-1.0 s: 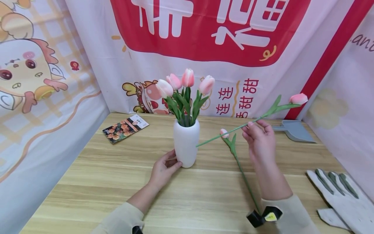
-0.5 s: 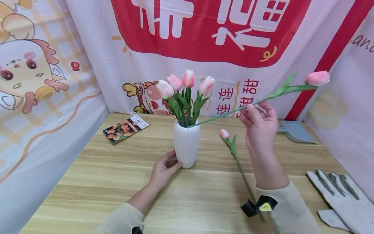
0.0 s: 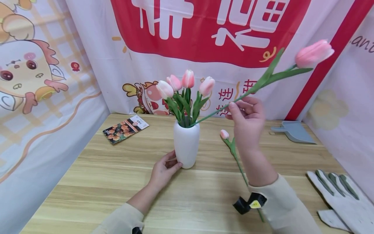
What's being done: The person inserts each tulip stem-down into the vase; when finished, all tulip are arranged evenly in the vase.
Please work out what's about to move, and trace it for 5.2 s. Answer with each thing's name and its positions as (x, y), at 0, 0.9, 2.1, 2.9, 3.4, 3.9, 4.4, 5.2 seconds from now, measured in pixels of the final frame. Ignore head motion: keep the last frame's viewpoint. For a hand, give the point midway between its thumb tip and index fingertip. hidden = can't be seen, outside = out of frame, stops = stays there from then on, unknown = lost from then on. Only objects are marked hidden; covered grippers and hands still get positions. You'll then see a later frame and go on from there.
pink tulip with green stem: (260, 85) (204, 91) (197, 106) stops
pale pink tulip with green stem: (237, 160) (237, 160) (237, 160) (237, 160) (238, 162) (238, 162) (239, 161) (245, 145)
right hand: (233, 99) (195, 112) (216, 121) (236, 151) (234, 161) (234, 163) (235, 163) (240, 146)

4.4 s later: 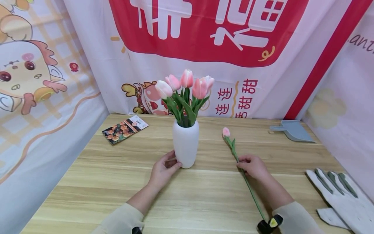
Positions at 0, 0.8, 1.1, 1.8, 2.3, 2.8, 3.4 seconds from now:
pale pink tulip with green stem: (238, 161) (244, 144) (249, 139) (261, 120) (271, 108) (258, 105) hidden
right hand: (234, 162) (240, 145) (244, 140) (252, 120) (251, 109) (228, 113) unknown

